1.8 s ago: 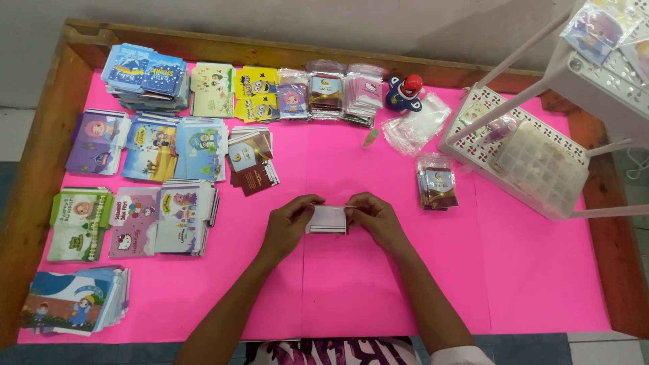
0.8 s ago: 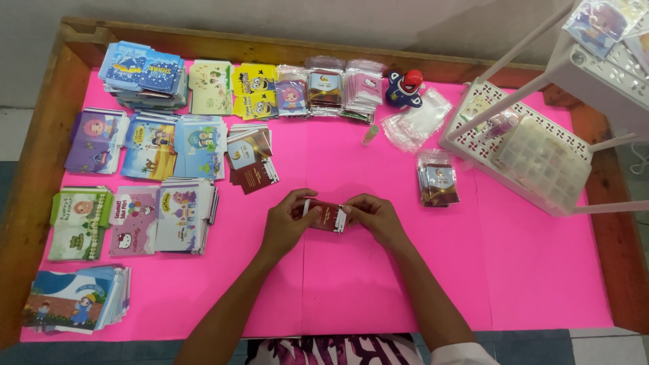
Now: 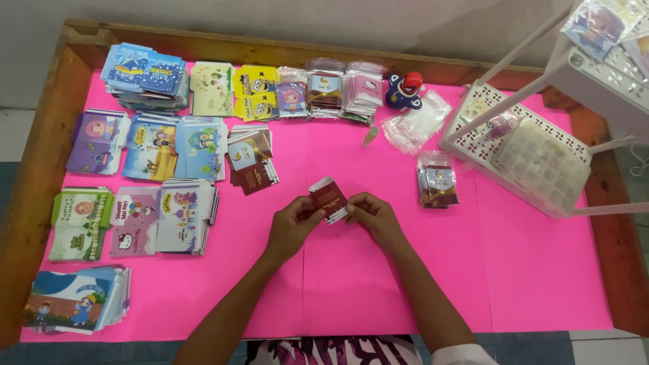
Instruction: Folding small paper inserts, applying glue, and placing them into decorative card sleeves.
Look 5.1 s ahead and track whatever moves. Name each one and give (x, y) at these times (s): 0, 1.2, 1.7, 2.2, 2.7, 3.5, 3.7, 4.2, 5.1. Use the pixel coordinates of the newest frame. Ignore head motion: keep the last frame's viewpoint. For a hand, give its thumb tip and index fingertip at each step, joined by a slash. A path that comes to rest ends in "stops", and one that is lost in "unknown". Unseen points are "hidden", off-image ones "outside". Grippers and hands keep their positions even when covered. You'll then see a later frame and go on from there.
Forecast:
maroon paper envelope: (330, 201) (335, 206) (334, 206) (334, 205) (334, 205) (333, 206) (334, 207) (335, 211) (336, 219)
right hand: (348, 207)/(346, 203) (344, 215)/(345, 209) (343, 215)/(344, 209) (344, 215)/(345, 207) (343, 219)/(345, 209) (340, 225)/(341, 207) (343, 218)/(345, 214) (340, 215)/(342, 209) (342, 210)/(343, 210)

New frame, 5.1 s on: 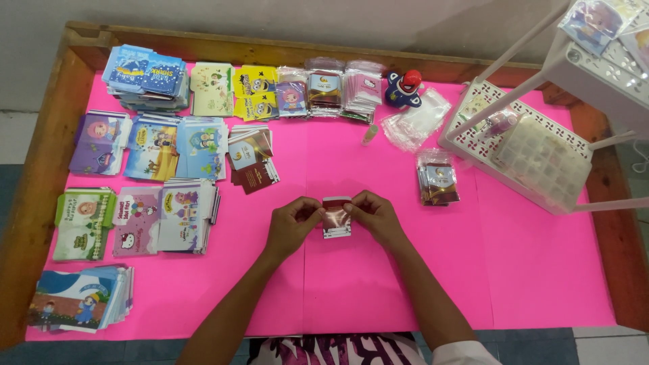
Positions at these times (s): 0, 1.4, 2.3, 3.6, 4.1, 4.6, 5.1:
maroon paper envelope: (337, 217) (335, 243) (338, 245) (336, 242) (338, 242) stops
left hand: (322, 211)/(322, 210) (324, 232)/(320, 223) stops
right hand: (342, 209)/(344, 208) (333, 225)/(338, 235) (342, 230)/(344, 238) (347, 232)/(353, 241) (361, 240)/(366, 250) (342, 229)/(346, 239) (336, 227)/(341, 236)

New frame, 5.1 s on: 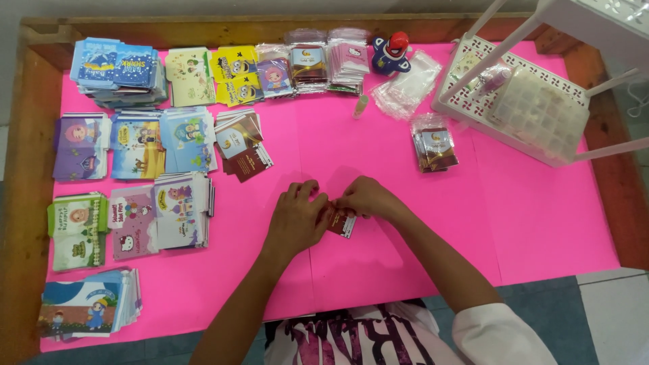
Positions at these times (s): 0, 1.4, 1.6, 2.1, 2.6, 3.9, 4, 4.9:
maroon paper envelope: (342, 222) (331, 209) (331, 193) (325, 186) (328, 195) (331, 173) (330, 174) (341, 184)
left hand: (326, 212)/(321, 204) (318, 195)/(319, 190) (316, 189)/(316, 184) (324, 199)/(305, 163) (319, 192)/(305, 164) (315, 190)/(314, 178) (318, 193)/(312, 178) (332, 206)/(333, 196)
right hand: (337, 204)/(342, 213) (336, 205)/(340, 189) (339, 196)/(338, 189) (341, 196)/(336, 194) (334, 200)/(329, 195) (345, 186)/(342, 180) (345, 185)/(341, 180) (392, 113)/(401, 113)

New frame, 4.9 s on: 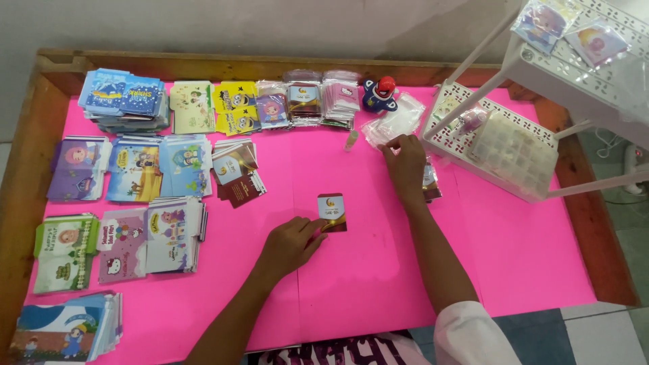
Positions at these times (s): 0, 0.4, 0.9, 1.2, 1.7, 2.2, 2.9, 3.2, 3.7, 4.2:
maroon paper envelope: (332, 213) (331, 214) (329, 213) (330, 212) (337, 220) (352, 197) (340, 224) (332, 211) (319, 225) (316, 229)
clear plastic sleeve: hidden (365, 170) (307, 204) (311, 203) (307, 201) (317, 217) (314, 245) (315, 242) (319, 225) (317, 226)
left hand: (323, 233)/(324, 224) (318, 226)/(316, 209) (304, 213)/(303, 209) (308, 216)/(307, 214) (312, 222)/(308, 218) (319, 231)/(315, 225) (321, 239)/(320, 234) (317, 227)/(314, 225) (316, 223)/(314, 220) (317, 223)/(314, 217)
right hand: (381, 147)/(390, 147) (369, 184)/(374, 181) (337, 201)/(338, 186) (333, 220)/(332, 199) (332, 224)/(338, 191) (353, 191)/(366, 177) (340, 220)/(343, 205) (347, 198)/(344, 188) (330, 218)/(328, 207) (326, 221)/(323, 211)

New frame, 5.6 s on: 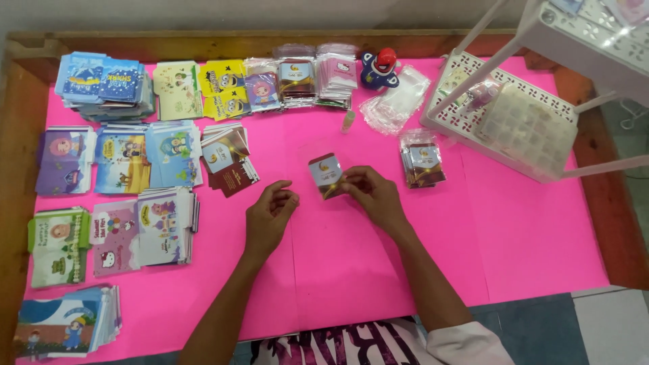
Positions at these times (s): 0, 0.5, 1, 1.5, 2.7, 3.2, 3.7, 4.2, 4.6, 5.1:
maroon paper envelope: (328, 176) (430, 158) (420, 163) stops
clear plastic sleeve: (327, 174) (429, 156) (419, 160) stops
maroon paper envelope with white inside: (228, 164) (228, 164) (228, 164) (228, 164) (222, 161) (233, 169) (277, 198) (306, 213) (314, 219) (316, 213)
glue stick: (348, 122) (348, 122) (348, 122) (348, 122) (348, 122) (348, 122) (348, 122) (348, 122) (348, 122) (353, 157)
left hand: (294, 198)/(289, 184) (294, 198)/(291, 187) (293, 198)/(291, 188) (292, 198)/(293, 190) (232, 179)/(229, 180) (245, 191)/(246, 189) (267, 201)/(265, 196) (300, 210)/(278, 176) (303, 210)/(307, 204) (307, 218)/(306, 201)
right hand: (344, 187)/(347, 174) (452, 167)/(456, 159) (435, 173)/(438, 166) (419, 179)/(419, 171) (324, 204)/(320, 198) (324, 204)/(321, 198) (325, 219)/(329, 185) (323, 215)/(329, 193) (331, 176)/(340, 159) (323, 184)/(345, 150)

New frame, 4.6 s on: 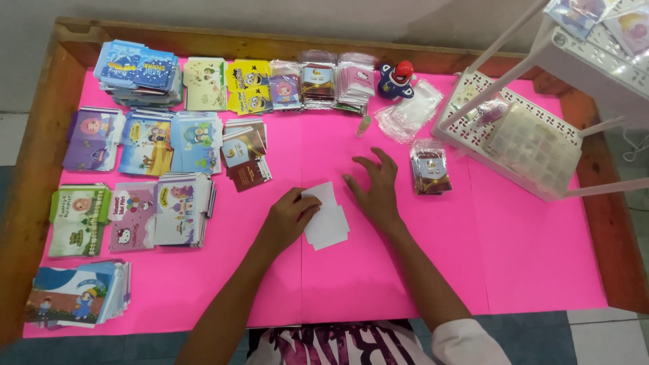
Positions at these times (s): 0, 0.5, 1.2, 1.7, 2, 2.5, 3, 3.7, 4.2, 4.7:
glue stick: (364, 126) (367, 159) (337, 232) (351, 225) (334, 238) (352, 223) (352, 222) (355, 204) (349, 224) (343, 230)
right hand: (345, 175)/(355, 160) (338, 182)/(361, 151) (322, 239)/(325, 229) (337, 228)/(342, 223) (320, 241)/(321, 233) (339, 227)/(344, 222) (339, 226)/(343, 221) (343, 206)/(348, 197) (334, 226)/(339, 222) (330, 233)/(333, 228)

